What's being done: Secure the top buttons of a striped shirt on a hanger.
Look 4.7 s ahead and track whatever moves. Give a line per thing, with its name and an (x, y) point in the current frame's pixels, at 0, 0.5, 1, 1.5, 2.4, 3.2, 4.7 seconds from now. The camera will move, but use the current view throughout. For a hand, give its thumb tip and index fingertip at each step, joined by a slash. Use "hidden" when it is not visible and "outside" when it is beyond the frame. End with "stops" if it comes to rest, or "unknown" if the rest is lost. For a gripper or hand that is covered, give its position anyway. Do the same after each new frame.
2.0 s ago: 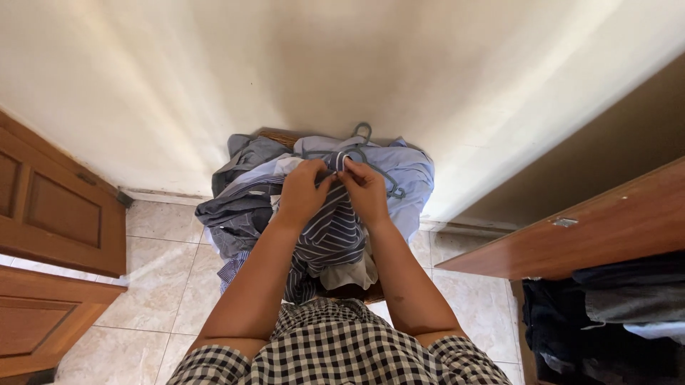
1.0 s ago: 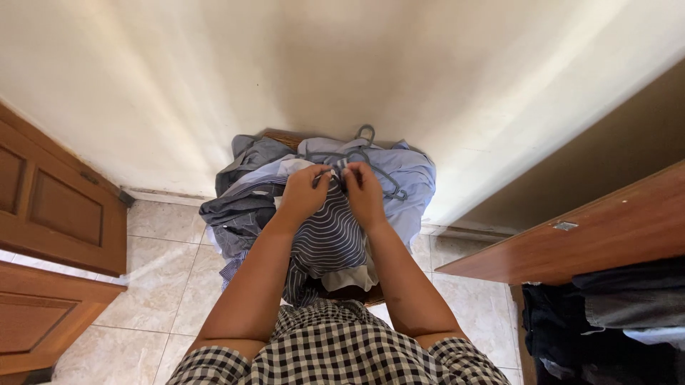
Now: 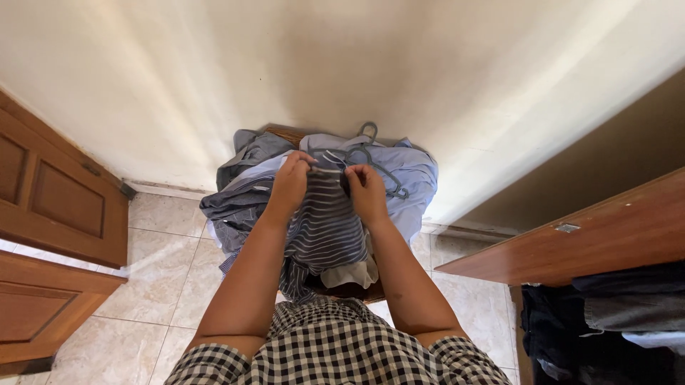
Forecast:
left hand: (304, 163)/(313, 163) (334, 174)/(332, 172) (339, 177)/(330, 175) (327, 169)/(327, 164) (295, 172)/(302, 163) (317, 174)/(321, 170) (308, 149)/(314, 153)
right hand: (348, 170)/(346, 173) (347, 170)/(345, 170) (345, 172)/(343, 172) (352, 170)/(349, 170) (357, 180)/(355, 161) (366, 176)/(363, 159) (333, 194)/(327, 172)

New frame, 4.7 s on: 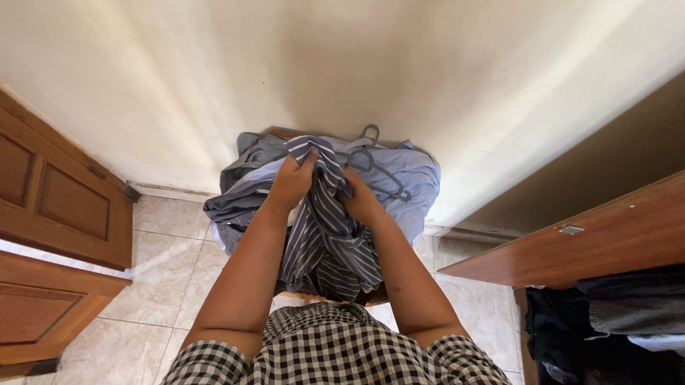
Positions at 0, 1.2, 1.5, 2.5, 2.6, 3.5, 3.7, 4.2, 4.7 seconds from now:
navy shirt with white stripes: (329, 231) (339, 235) (345, 234) (342, 237) (342, 237) (328, 252) (322, 252) (319, 241) (319, 244)
gray-green plastic hanger: (362, 160) (362, 160) (362, 160) (365, 152) (362, 150) (364, 195) (352, 190) (345, 178) (342, 184)
left hand: (316, 148)/(323, 152) (335, 168)/(331, 160) (343, 166)/(338, 162) (341, 165)/(332, 169) (336, 159)/(329, 165) (307, 151)/(300, 115) (334, 167)/(344, 128) (336, 175)/(340, 162) (332, 182)/(336, 178)
right hand: (339, 193)/(335, 171) (350, 176)/(351, 167) (357, 173)/(362, 163) (367, 160)/(370, 169) (375, 154)/(374, 161) (361, 168)/(368, 179) (347, 170)/(350, 175) (360, 160)/(354, 169) (332, 195)/(338, 179)

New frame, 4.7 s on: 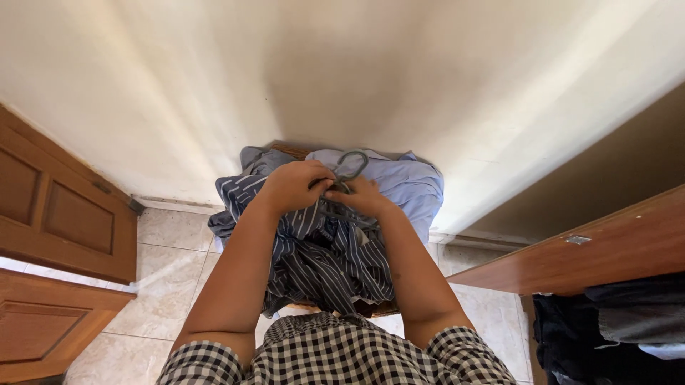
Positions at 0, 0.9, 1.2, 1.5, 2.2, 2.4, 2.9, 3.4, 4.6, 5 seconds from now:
navy shirt with white stripes: (319, 246) (320, 234) (322, 231) (322, 234) (326, 237) (329, 239) (332, 231) (323, 228) (298, 250) (307, 241)
gray-green plastic hanger: (336, 185) (322, 169) (319, 162) (322, 161) (335, 166) (341, 168) (349, 173) (333, 182) (293, 170) (307, 189)
left hand: (326, 184)/(330, 180) (305, 163)/(311, 155) (302, 158)/(308, 150) (307, 157)/(310, 147) (325, 167)/(330, 154) (324, 165)/(324, 139) (328, 173)/(320, 148) (329, 182)/(306, 183) (269, 180)/(275, 169) (293, 191)/(284, 192)
right hand: (328, 198)/(333, 182) (378, 169)/(360, 157) (361, 178)/(354, 158) (359, 179)/(346, 159) (338, 165)/(339, 154) (351, 165)/(348, 152) (358, 170)/(355, 152) (339, 179)/(347, 164) (322, 180)/(323, 167) (321, 194)/(336, 179)

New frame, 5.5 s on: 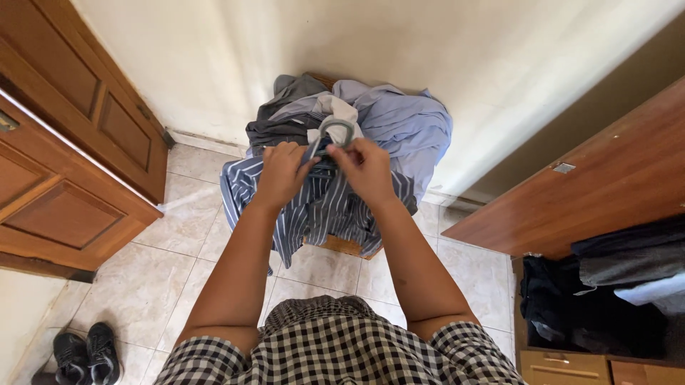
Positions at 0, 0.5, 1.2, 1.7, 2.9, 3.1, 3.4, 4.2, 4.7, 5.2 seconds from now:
navy shirt with white stripes: (320, 203) (331, 214) (337, 194) (347, 190) (351, 163) (355, 166) (354, 172) (354, 158) (354, 149) (354, 147)
gray-green plastic hanger: (329, 157) (347, 158) (363, 142) (371, 122) (364, 41) (372, 17) stops
left hand: (316, 160)/(312, 150) (331, 161)/(339, 148) (348, 147)/(336, 133) (345, 148)/(335, 140) (347, 115)/(344, 107) (353, 119)/(348, 104) (358, 124)/(341, 109) (355, 117)/(352, 117) (360, 103)/(359, 102) (359, 98)/(358, 100)
right hand: (332, 151)/(347, 156) (357, 129)/(359, 136) (371, 141)/(375, 134) (381, 130)/(385, 122) (368, 84)/(381, 73) (366, 128)/(369, 134) (372, 131)/(369, 141) (361, 119)/(367, 119) (365, 110)/(361, 109) (366, 105)/(365, 106)

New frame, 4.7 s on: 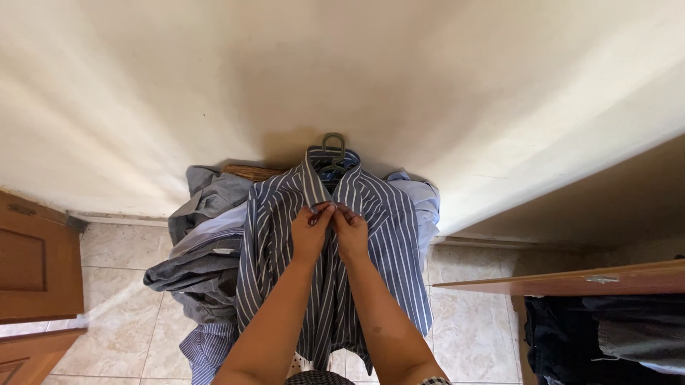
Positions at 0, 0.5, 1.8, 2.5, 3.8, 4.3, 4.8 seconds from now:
right hand: (335, 210)/(331, 207) (336, 209)/(335, 206) (331, 216)/(331, 211) (332, 219)/(333, 215) (335, 216)/(332, 226) (335, 218)/(329, 223) (330, 218)/(334, 213)

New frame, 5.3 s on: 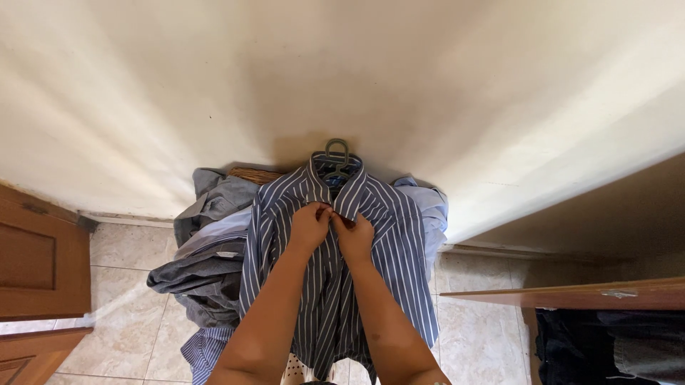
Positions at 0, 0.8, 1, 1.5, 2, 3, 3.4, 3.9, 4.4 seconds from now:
left hand: (329, 209)/(329, 209) (334, 209)/(331, 208) (335, 209)/(331, 208) (334, 208)/(331, 207) (331, 204)/(328, 207) (329, 209)/(320, 200) (322, 231)/(320, 228) (327, 227)/(322, 216) (323, 226)/(316, 226)
right hand: (334, 215)/(338, 217) (336, 214)/(341, 216) (337, 214)/(340, 213) (338, 211)/(342, 210) (337, 211)/(338, 212) (336, 223)/(340, 213) (335, 222)/(339, 219) (339, 221)/(339, 222) (332, 230)/(335, 227)

